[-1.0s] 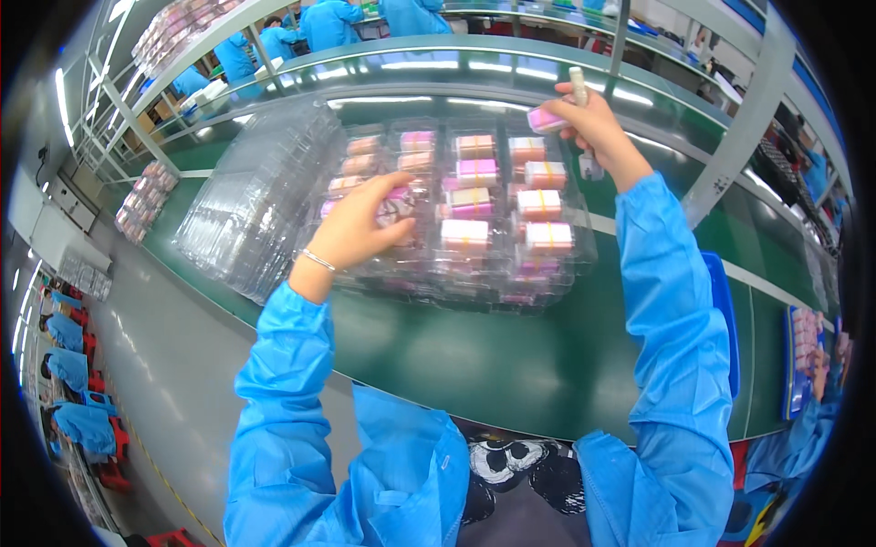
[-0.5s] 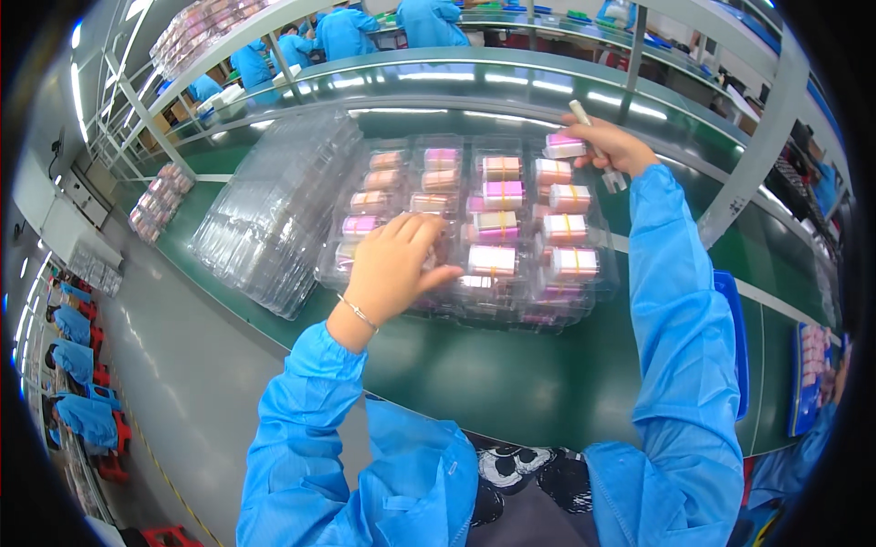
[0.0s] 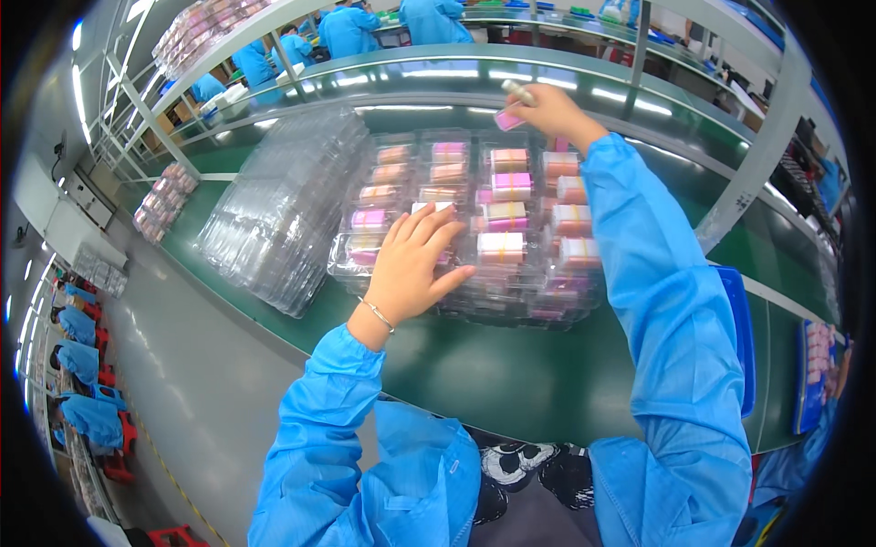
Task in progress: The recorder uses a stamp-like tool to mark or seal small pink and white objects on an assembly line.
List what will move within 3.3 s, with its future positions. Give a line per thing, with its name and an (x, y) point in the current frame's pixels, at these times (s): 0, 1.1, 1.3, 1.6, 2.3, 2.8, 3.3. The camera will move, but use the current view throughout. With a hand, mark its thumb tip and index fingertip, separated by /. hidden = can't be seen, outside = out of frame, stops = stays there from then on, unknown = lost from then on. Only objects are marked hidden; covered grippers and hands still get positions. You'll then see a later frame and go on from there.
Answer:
white stamp-like tool: (524, 96) (569, 114) (572, 127) (522, 120) (562, 84) (627, 315) (612, 339)
pink and white banded bundle: (558, 142) (541, 130) (557, 142) stops
pink banded bundle: (509, 119) (507, 138) (507, 138) (506, 138) (500, 144) stops
right hand: (505, 110)/(508, 105) (549, 134)/(558, 129) (557, 140)/(561, 133) (514, 130)/(509, 114) (536, 101)/(541, 95) (614, 316)/(618, 306) (588, 335)/(589, 320)

